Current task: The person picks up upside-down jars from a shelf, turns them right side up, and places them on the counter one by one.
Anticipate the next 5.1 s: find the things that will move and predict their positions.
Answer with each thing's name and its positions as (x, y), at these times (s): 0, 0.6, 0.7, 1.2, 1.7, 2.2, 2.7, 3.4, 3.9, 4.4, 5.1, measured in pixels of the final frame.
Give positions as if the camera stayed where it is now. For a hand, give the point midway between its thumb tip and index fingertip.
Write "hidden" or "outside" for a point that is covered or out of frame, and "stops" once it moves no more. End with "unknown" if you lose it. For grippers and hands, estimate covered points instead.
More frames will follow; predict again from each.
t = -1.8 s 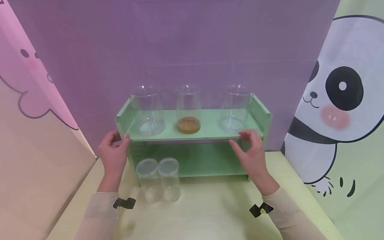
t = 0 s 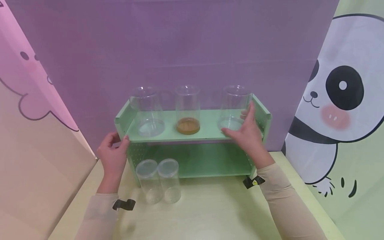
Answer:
wide clear jar with clear lid: (234, 110) (233, 114) (233, 115) (229, 124) (222, 134) (215, 146) (209, 157) (204, 170) (203, 172) (199, 176) (198, 177)
left hand: (122, 135) (122, 135) (123, 135) (122, 135) (123, 135) (123, 134) (122, 135) (123, 134) (134, 141) (192, 158) (195, 163)
right hand: (230, 114) (230, 119) (229, 121) (225, 130) (220, 139) (211, 151) (205, 162) (201, 174) (200, 176) (198, 178) (197, 180)

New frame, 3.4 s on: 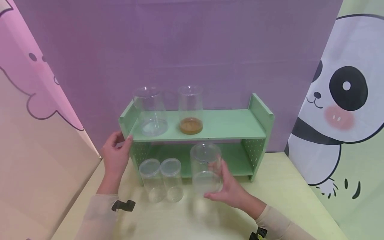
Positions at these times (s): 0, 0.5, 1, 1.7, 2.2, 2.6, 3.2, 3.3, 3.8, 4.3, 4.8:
wide clear jar with clear lid: (206, 169) (205, 172) (201, 176) (201, 176) (203, 168) (200, 167) (199, 167) (200, 166) (206, 167) (209, 168) (211, 175)
left hand: (126, 134) (138, 140) (194, 157) (197, 162) (183, 158) (176, 163) (175, 167) (176, 169) (184, 174) (191, 179) (200, 185)
right hand: (203, 173) (202, 176) (201, 177) (199, 180) (208, 171) (210, 165) (213, 161) (214, 161) (215, 153) (214, 152) (207, 161)

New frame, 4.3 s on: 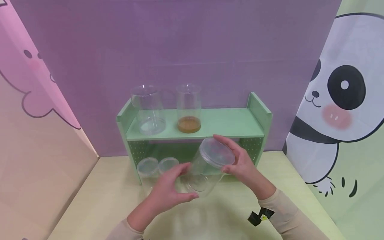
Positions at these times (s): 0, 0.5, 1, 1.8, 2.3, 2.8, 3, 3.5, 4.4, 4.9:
wide clear jar with clear lid: (208, 167) (209, 174) (208, 176) (210, 175) (210, 176) (207, 174) (205, 174) (197, 176) (193, 182) (192, 184)
left hand: (190, 178) (199, 184) (199, 186) (124, 136) (121, 125) (124, 128) stops
right hand: (212, 151) (205, 160) (203, 162) (205, 161) (204, 161) (202, 160) (199, 160) (192, 163) (187, 170) (187, 171)

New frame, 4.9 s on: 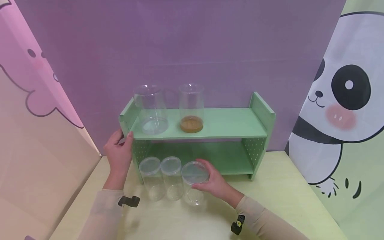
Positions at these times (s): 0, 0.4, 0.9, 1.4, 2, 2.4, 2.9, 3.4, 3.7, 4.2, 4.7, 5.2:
clear jar with tan lid: (191, 108) (191, 108) (191, 108) (191, 108) (191, 108) (191, 108) (192, 108) (193, 110) (195, 114) (198, 126) (200, 139) (204, 155)
right hand: (189, 171) (189, 171) (191, 169) (202, 149) (195, 114) (190, 113) (189, 112) (190, 115) (192, 120) (194, 131) (198, 145) (200, 161)

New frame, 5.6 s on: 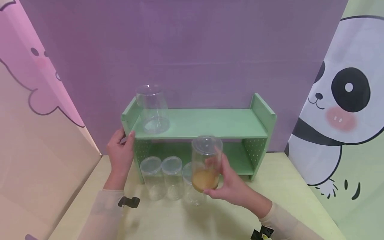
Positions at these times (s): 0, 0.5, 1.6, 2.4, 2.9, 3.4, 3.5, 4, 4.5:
clear jar with tan lid: (206, 164) (205, 167) (199, 176) (200, 170) (198, 172) (201, 174) (201, 175) (201, 182) (202, 187)
left hand: (129, 128) (120, 131) (197, 157) (174, 164) (173, 173) (179, 181) (180, 182) (186, 190) (194, 196)
right hand: (203, 167) (202, 171) (196, 180) (211, 168) (211, 164) (212, 159) (210, 159) (199, 165) (196, 174)

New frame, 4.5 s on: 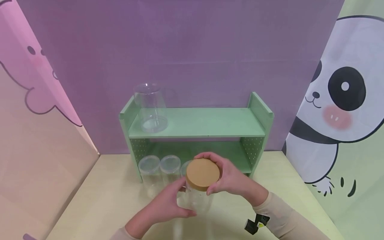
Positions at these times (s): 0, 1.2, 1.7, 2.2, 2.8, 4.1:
clear jar with tan lid: (200, 185) (212, 182) (214, 181) (217, 179) (221, 174) (218, 179)
left hand: (192, 195) (136, 144) (124, 124) stops
right hand: (194, 172) (204, 169) (206, 168) (210, 166) (214, 162) (210, 167)

